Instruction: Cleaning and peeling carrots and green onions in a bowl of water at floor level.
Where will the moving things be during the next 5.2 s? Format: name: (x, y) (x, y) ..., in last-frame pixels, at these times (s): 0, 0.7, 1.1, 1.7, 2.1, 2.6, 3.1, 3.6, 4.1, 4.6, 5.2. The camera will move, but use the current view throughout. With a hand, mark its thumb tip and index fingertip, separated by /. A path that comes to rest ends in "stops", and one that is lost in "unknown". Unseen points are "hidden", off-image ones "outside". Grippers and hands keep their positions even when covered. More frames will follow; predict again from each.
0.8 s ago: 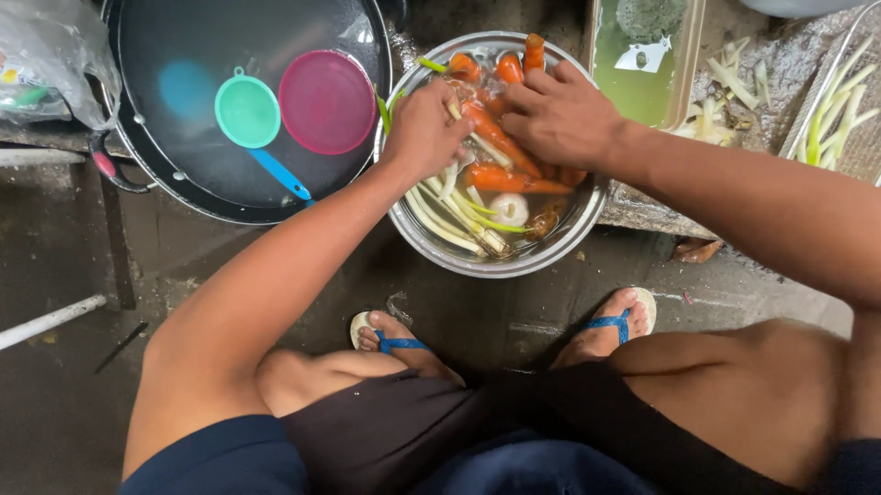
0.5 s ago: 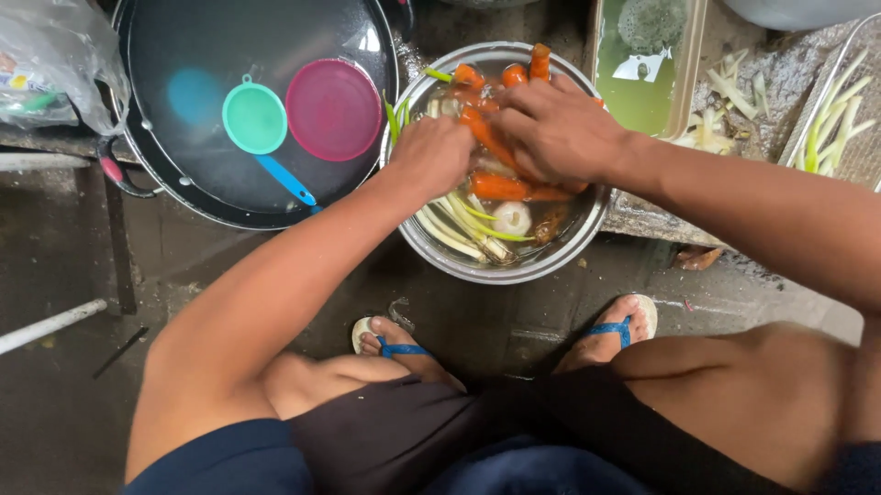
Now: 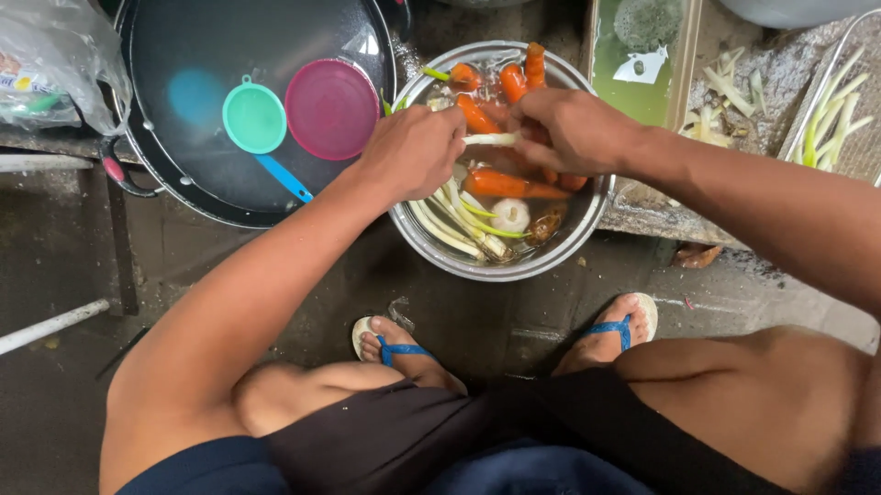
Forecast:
short pale green onion stalk: (485, 139) (503, 152) (515, 143) (517, 144) (502, 158) (520, 133) (544, 100) (576, 152) (644, 171) hidden hidden
left hand: (456, 139)/(453, 148) (498, 148)/(481, 174) (495, 142)/(480, 154) (505, 151)/(501, 138) (473, 154)/(462, 162) (465, 170)/(479, 161) (466, 115)/(460, 121) (513, 148)/(518, 147) (567, 170)/(561, 163) (460, 129)/(455, 124) (443, 154)/(444, 153)
right hand: (521, 142)/(528, 136) (514, 149)/(499, 137) (542, 134)/(537, 146) (528, 144)/(521, 137) (536, 157)/(539, 130) (541, 163)/(516, 140) (722, 129)/(744, 120) (594, 170)/(580, 121) (616, 175)/(601, 170) (840, 162)/(870, 158) (488, 212)/(485, 188)

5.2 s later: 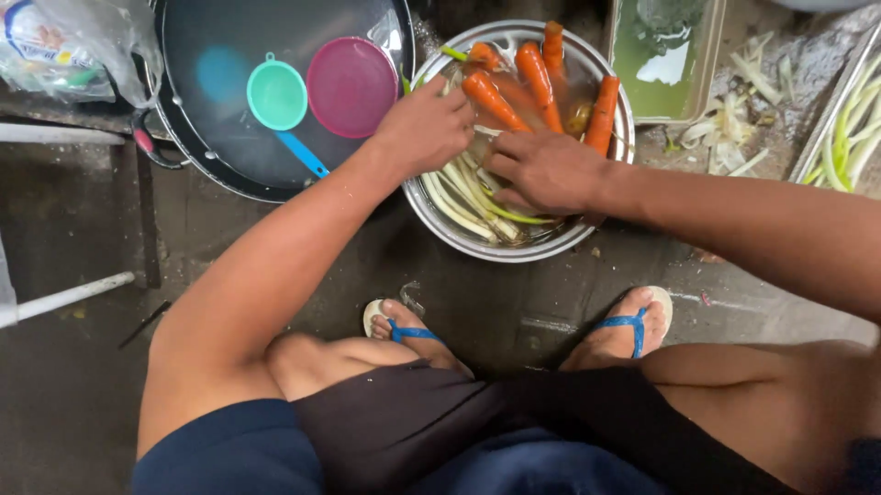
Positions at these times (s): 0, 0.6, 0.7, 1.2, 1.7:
long curved green onion: (485, 201) (501, 179) (504, 179) (522, 175) (524, 177)
left hand: (457, 135)/(458, 136) (485, 140)/(486, 125) (480, 127)/(485, 119) (520, 113)/(521, 86) (525, 115)/(534, 97)
right hand: (498, 193)/(497, 169) (518, 142)/(519, 143) (527, 143)/(528, 145) (527, 158)/(524, 154) (545, 130)/(546, 123)

